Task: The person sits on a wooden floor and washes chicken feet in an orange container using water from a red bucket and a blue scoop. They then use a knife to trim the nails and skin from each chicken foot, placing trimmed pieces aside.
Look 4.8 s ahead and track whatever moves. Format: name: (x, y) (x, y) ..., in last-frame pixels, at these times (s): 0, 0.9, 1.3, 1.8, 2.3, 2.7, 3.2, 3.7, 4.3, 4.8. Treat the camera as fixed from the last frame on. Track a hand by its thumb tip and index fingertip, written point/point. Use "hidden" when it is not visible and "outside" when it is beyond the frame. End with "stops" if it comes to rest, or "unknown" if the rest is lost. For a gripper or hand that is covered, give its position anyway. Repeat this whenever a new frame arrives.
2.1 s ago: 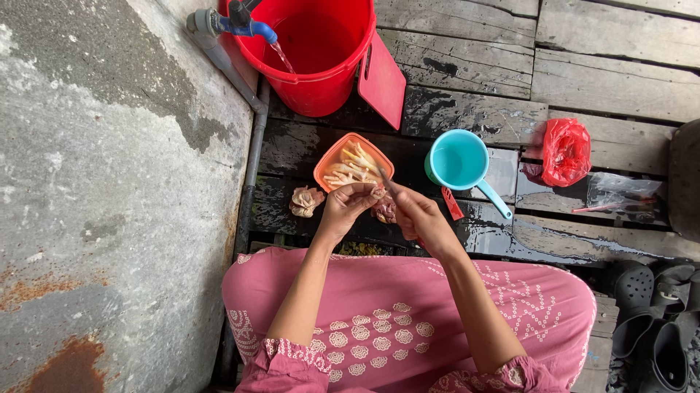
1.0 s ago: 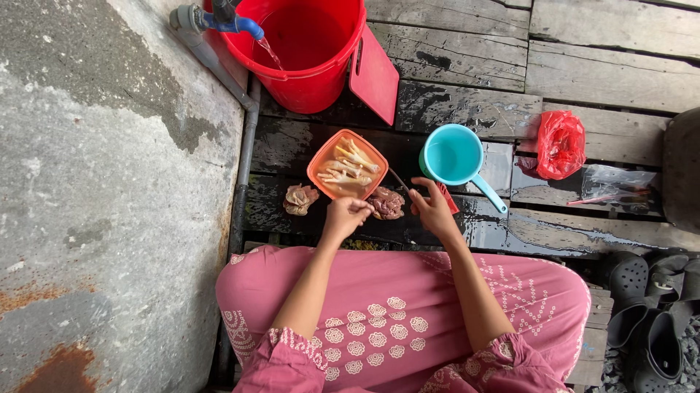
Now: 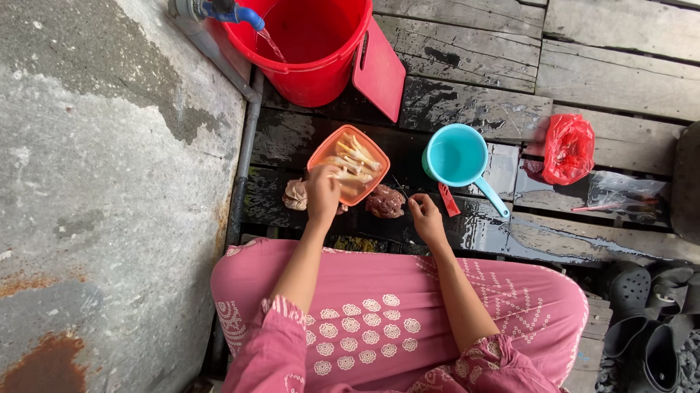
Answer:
red-handled knife: (408, 198) (410, 198) (410, 197) (407, 194) (368, 201) (374, 198) (373, 197) (376, 196) stops
small chicken meat scrap: hidden hidden hidden (349, 176) (358, 196) (366, 196) stops
left hand: (334, 182)/(336, 175) (360, 198)/(366, 187) (374, 183)/(369, 187) (347, 164)/(355, 177) (358, 180)/(376, 184) (358, 182)/(374, 188) (363, 183)/(372, 186) (369, 191)/(378, 189) stops
right hand: (411, 200)/(413, 198) (413, 201)/(416, 195) (413, 201)/(414, 198) (411, 198)/(409, 194) (370, 208)/(369, 185) (379, 203)/(372, 190) (381, 205)/(375, 186) (384, 203)/(378, 185) (392, 199)/(377, 186) (392, 201)/(377, 190)

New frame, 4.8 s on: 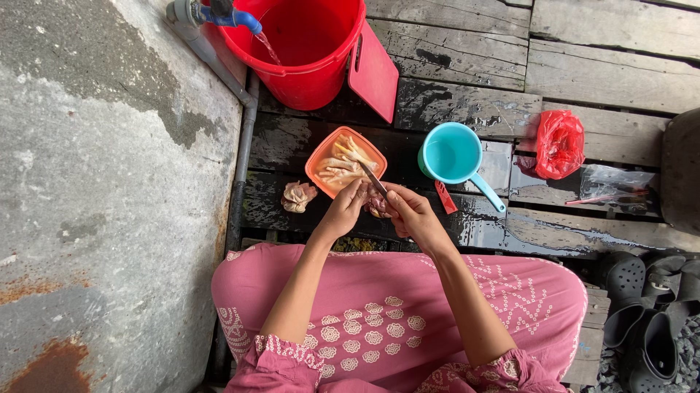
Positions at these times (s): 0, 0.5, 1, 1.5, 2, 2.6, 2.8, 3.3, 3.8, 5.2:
red-handled knife: (378, 186) (379, 192) (375, 196) (375, 198) (373, 199) (378, 199) (378, 204) (376, 203) (375, 201) (377, 193)
small chicken meat scrap: (371, 191) (374, 193) (381, 197) (380, 198) (377, 198) (375, 200) (374, 201) (377, 200) (377, 201) (380, 205)
left hand: (366, 186)/(376, 188) (370, 189)/(374, 191) (370, 195)/(376, 189) (368, 195)/(376, 195) (367, 197)/(376, 199) (369, 194)/(375, 204) (369, 197)/(375, 201) (367, 196)/(377, 199) (374, 201)/(379, 201) (374, 206)/(370, 203)
right hand: (391, 194)/(376, 185) (386, 199)/(376, 189) (383, 204)/(376, 187) (383, 207)/(375, 187) (382, 209)/(374, 189) (387, 205)/(375, 191) stops

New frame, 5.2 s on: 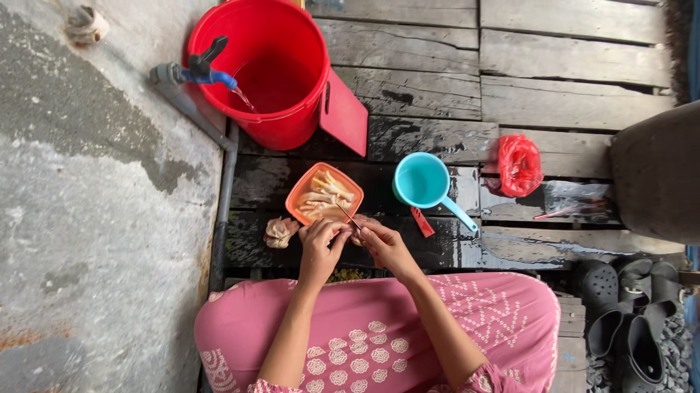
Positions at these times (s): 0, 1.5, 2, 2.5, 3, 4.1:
red-handled knife: (352, 221) (371, 217) (367, 225) (349, 231) stops
small chicken meat scrap: hidden hidden (339, 213) (346, 224) stops
left hand: (349, 234)/(345, 230) (323, 218)/(323, 214) (341, 220)/(339, 209) (342, 224)/(337, 212) (340, 223)/(333, 210) (342, 228)/(337, 214)
right hand: (365, 231)/(356, 222) (376, 223)/(378, 211) (375, 229)/(369, 220) (357, 233)/(348, 220) stops

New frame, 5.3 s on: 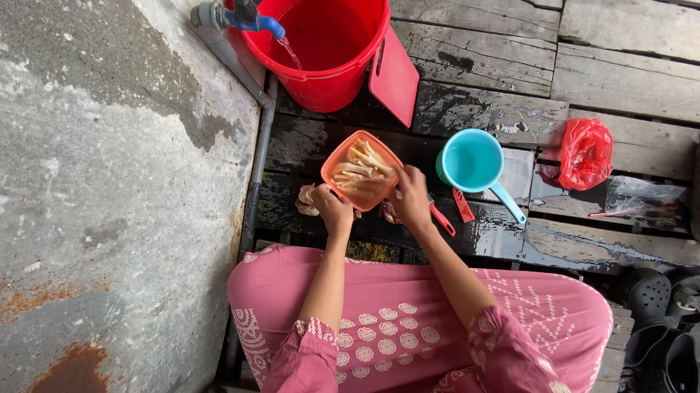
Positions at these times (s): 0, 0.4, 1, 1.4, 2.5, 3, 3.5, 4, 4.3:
orange square container: (362, 170) (362, 170) (363, 175) (363, 175) (386, 161) (379, 160) (375, 155) (366, 162) (361, 168)
bunch of chicken feet: (362, 168) (352, 167) (357, 160) (362, 173) (401, 155) (381, 156) (361, 159) stops
left hand: (341, 196)/(329, 187) (344, 197)/(324, 178) (361, 156)/(344, 168) (359, 155)/(343, 168) (406, 137)/(383, 132) (384, 143)/(379, 143) (354, 150)/(367, 148) (365, 147)/(368, 147) (361, 159)/(339, 148)
right hand: (393, 189)/(394, 166) (346, 190)/(358, 153) (357, 184)/(365, 151) (398, 159)/(407, 143) (410, 168)/(416, 138) (392, 167)/(395, 139) (385, 181)/(371, 145) (382, 180)/(379, 142) (384, 182)/(404, 170)

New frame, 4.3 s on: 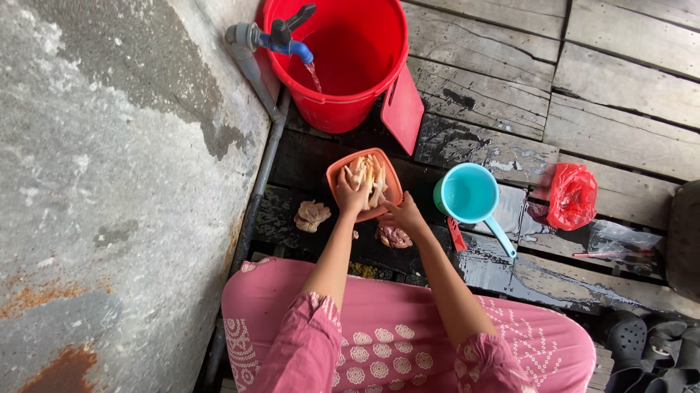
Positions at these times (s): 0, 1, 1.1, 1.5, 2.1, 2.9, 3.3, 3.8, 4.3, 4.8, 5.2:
blue water scoop: (468, 193) (332, 33) (336, 38) (319, 57) (409, 44) (419, 168) (413, 163) (336, 148) (344, 155) (443, 144) (464, 170)
left hand: (366, 177)/(346, 165) (338, 200)/(330, 173) (337, 198)/(329, 173) (340, 198)/(331, 174) (364, 177)/(364, 177) (384, 182)/(376, 164) (386, 174)/(379, 169) (386, 192)/(374, 175) (391, 195)/(385, 178) (365, 202)/(361, 184) (370, 207)/(366, 192)
right hand: (386, 201)/(405, 191) (352, 50)/(332, 31) (345, 56)/(333, 46) (344, 63)/(342, 54) (450, 83)/(455, 50) (444, 196)/(451, 157) (441, 190)/(457, 157) (367, 159)/(359, 155) (364, 159)/(356, 167) (428, 163)/(424, 162) (465, 189)/(469, 194)

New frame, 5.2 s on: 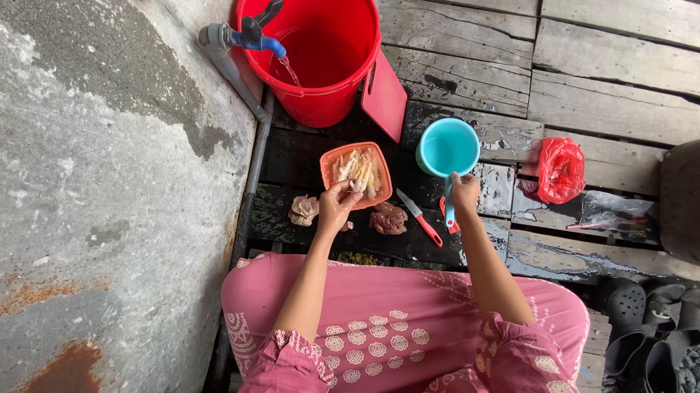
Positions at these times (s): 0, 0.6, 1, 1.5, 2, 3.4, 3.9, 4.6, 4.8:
red-handled knife: (419, 216) (419, 216) (419, 212) (374, 212) (378, 205) (378, 215) (382, 206) (380, 214) (382, 206)
blue water scoop: (448, 148) (454, 174) stops
single pale chicken foot: (357, 186) (356, 190) (358, 185) (369, 199) (366, 209) (368, 218) (374, 217) (372, 216) (370, 212)
left hand: (360, 193)/(355, 179) (355, 189)/(359, 184) (360, 195)/(358, 182) (369, 207)/(370, 200) (369, 211)/(370, 202) (372, 217)/(373, 212) (372, 218)/(374, 213) (371, 218)/(372, 211) (369, 214)/(369, 206)
right hand: (453, 168)/(458, 173) (438, 199)/(439, 191) (423, 224)/(425, 215) (377, 218)/(375, 196) (384, 210)/(376, 198) (386, 222)/(388, 194) (388, 210)/(379, 217) (384, 215)/(375, 207) (384, 210)/(377, 201)

